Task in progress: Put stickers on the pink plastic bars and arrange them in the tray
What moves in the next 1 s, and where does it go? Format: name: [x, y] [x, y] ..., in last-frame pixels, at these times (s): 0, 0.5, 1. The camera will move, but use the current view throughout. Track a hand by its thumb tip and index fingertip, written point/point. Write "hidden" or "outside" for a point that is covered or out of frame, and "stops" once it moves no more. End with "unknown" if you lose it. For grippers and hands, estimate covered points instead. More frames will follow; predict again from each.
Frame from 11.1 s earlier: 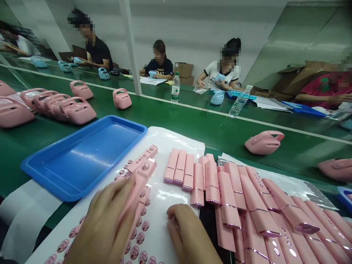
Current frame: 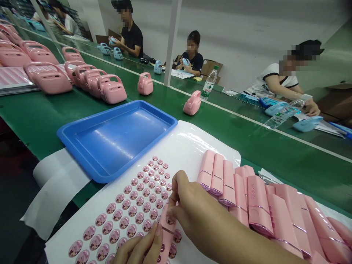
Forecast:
pink plastic bar: [166, 233] [165, 235] [168, 258]
right hand: [180, 211]/[175, 201] [178, 210]/[175, 204] [200, 227]/[190, 220]

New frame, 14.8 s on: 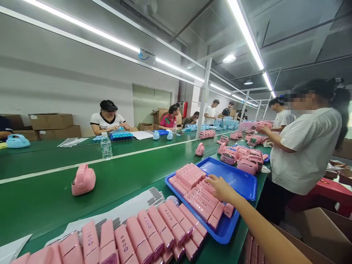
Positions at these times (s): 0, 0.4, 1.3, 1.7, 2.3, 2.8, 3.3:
pink plastic bar: hidden [148, 183] hidden hidden [183, 187] [174, 180] hidden
pink toy speaker with handle: [84, 181] [84, 181] [84, 181] [84, 181] [84, 181] [84, 181] [111, 167]
right hand: [207, 189]/[204, 181] [206, 187]/[205, 178] [199, 185]/[194, 181] [191, 192]/[185, 186] [191, 198]/[184, 188] [193, 195]/[187, 187] [184, 188]/[181, 186]

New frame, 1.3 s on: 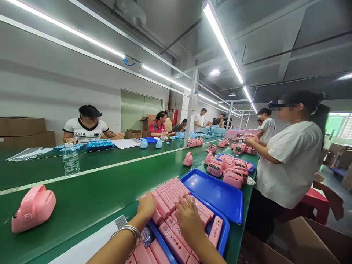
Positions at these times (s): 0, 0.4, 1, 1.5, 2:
pink plastic bar: hidden hidden [157, 218] [151, 204] hidden
pink toy speaker with handle: [34, 210] [34, 210] [34, 210] [34, 210] [55, 198]
right hand: [179, 211]/[175, 204] [169, 221]/[162, 212] [166, 234]/[159, 219] [171, 227]/[164, 216] [162, 215]/[159, 212]

